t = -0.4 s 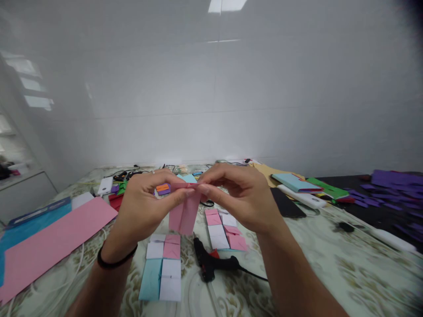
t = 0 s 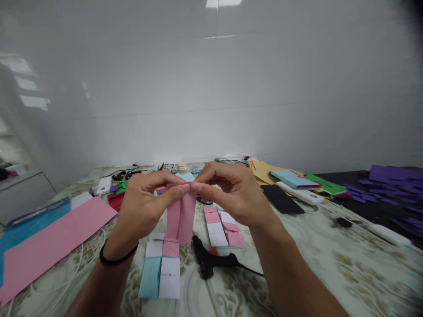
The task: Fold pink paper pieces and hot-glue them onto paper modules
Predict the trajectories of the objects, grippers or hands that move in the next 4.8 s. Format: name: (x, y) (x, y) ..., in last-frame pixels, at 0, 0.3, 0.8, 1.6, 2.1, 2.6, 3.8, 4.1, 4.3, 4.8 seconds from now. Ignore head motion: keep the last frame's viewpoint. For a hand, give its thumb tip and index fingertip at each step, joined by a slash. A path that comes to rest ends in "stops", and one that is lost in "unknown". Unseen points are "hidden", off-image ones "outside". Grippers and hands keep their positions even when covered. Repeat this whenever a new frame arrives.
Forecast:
folded pink paper strip: (181, 211) (182, 212) (184, 213) (192, 168) (186, 171) (186, 172) (187, 164) (188, 162) (185, 158) (186, 146)
left hand: (190, 184)/(191, 190) (186, 179)/(189, 190) (195, 186)/(192, 191) (189, 177)/(191, 176) (184, 177)/(187, 179) (187, 176)/(185, 181) (189, 180)/(186, 185) (189, 180)/(187, 184) (189, 179)/(185, 184) (186, 176)/(185, 182)
right hand: (189, 189)/(197, 193) (187, 186)/(197, 190) (190, 178)/(201, 181) (202, 173)/(203, 175) (189, 178)/(190, 181) (189, 178)/(193, 183) (191, 174)/(193, 180) (192, 174)/(194, 181) (191, 175)/(193, 182) (193, 168)/(195, 175)

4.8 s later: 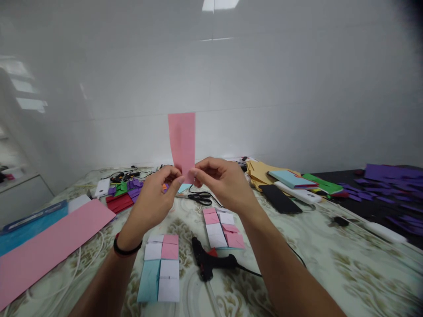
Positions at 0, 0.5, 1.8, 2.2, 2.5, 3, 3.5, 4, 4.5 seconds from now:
folded pink paper strip: (183, 147) (207, 134) (187, 160) (177, 154) (180, 156) (178, 159) (177, 160) (178, 163) (176, 165)
left hand: (184, 177)/(183, 183) (170, 174)/(167, 163) (159, 172)/(155, 156) (168, 181)/(162, 159) (175, 183)/(167, 166) (177, 184)/(165, 180) (178, 186)/(166, 181) (174, 187)/(162, 180) (178, 188)/(167, 185)
right hand: (191, 169)/(193, 176) (205, 156)/(209, 164) (196, 169)/(206, 170) (183, 184)/(177, 184) (177, 187)/(174, 185) (182, 185)/(179, 192) (184, 187)/(182, 194) (180, 188)/(179, 193) (183, 187)/(182, 191)

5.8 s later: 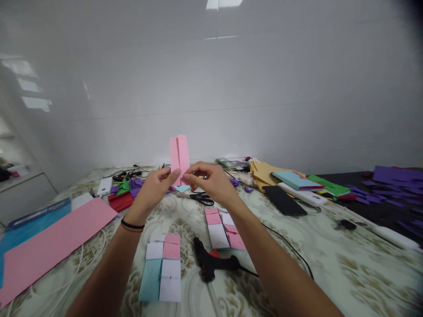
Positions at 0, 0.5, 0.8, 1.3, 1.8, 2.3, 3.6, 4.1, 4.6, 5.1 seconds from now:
folded pink paper strip: (180, 160) (180, 167) (185, 170) (188, 174) (180, 179) (184, 176) (193, 183) (194, 187) (193, 187) (187, 189)
left hand: (179, 170)/(178, 181) (176, 179)/(172, 174) (175, 180)/(172, 177) (176, 175)/(173, 176) (182, 181)/(182, 186) (187, 179)/(186, 182) (185, 188)/(185, 194) (185, 194)/(184, 203) (191, 192)/(181, 202) (182, 192)/(169, 202)
right hand: (182, 176)/(185, 178) (196, 164)/(192, 162) (216, 157)/(202, 168) (200, 175)/(201, 177) (194, 183)/(194, 186) (191, 185)/(194, 186) (192, 183)/(197, 184) (196, 192)/(189, 174) (194, 192)/(189, 164) (199, 188)/(193, 164)

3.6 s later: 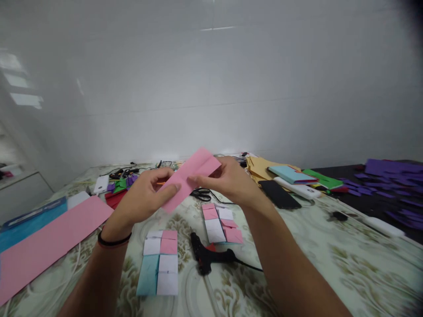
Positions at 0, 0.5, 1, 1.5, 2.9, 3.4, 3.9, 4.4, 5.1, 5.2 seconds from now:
folded pink paper strip: (188, 180) (190, 183) (189, 183) (183, 185) (181, 185) (182, 183) (188, 188) (183, 186) (188, 199) (186, 199)
left hand: (181, 185)/(180, 191) (180, 191)/(180, 200) (187, 188)/(177, 199) (178, 189)/(165, 199) (179, 177)/(186, 174) (185, 175)/(188, 177) (191, 186)/(191, 191) (189, 186)/(190, 190) (186, 177)/(184, 182) (185, 180)/(184, 181)
right hand: (188, 179)/(193, 181) (192, 189)/(185, 170) (190, 189)/(184, 161) (194, 184)/(189, 160) (189, 196)/(183, 193) (191, 192)/(184, 153) (180, 179)/(188, 175) (181, 173)/(184, 174) (179, 181)/(189, 187) (177, 183)/(189, 189)

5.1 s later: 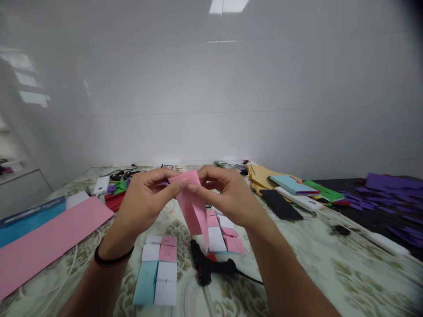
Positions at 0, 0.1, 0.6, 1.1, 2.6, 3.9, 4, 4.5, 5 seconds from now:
folded pink paper strip: (193, 204) (191, 205) (186, 210) (183, 189) (161, 170) (186, 192) (189, 195) (194, 202) (193, 208)
left hand: (192, 182)/(189, 187) (191, 185)/(190, 186) (187, 179)/(187, 184) (180, 172)/(176, 181) (170, 166)/(168, 175) (193, 181)/(192, 188) (194, 185)/(191, 191) (198, 190)/(188, 201) (200, 190)/(176, 205)
right hand: (184, 186)/(194, 192) (183, 188)/(194, 194) (184, 183)/(191, 190) (182, 184)/(187, 191) (180, 192)/(184, 191) (186, 179)/(194, 184) (187, 175)/(197, 183) (191, 170)/(198, 183) (193, 168)/(201, 182)

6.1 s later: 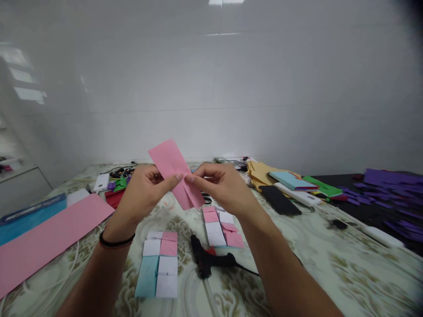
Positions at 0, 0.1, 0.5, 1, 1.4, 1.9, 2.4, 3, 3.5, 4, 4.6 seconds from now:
folded pink paper strip: (177, 174) (178, 174) (181, 174) (144, 156) (180, 171) (184, 185) (186, 193) (176, 189) (186, 194) (182, 186) (173, 177)
left hand: (187, 175)/(182, 186) (187, 176)/(181, 188) (193, 174)/(185, 180) (154, 155)/(148, 157) (189, 170)/(185, 167) (183, 179)/(183, 184) (189, 182)/(189, 188) (176, 178)/(173, 184) (185, 184)/(184, 188) (168, 175)/(163, 181) (184, 171)/(180, 172)
right hand: (182, 179)/(192, 189) (183, 178)/(189, 183) (194, 170)/(196, 174) (203, 171)/(207, 173) (196, 167)/(199, 170) (195, 178)/(195, 181) (194, 184)/(193, 187) (205, 171)/(204, 169) (192, 185)/(191, 189) (193, 177)/(195, 180) (185, 191)/(191, 190)

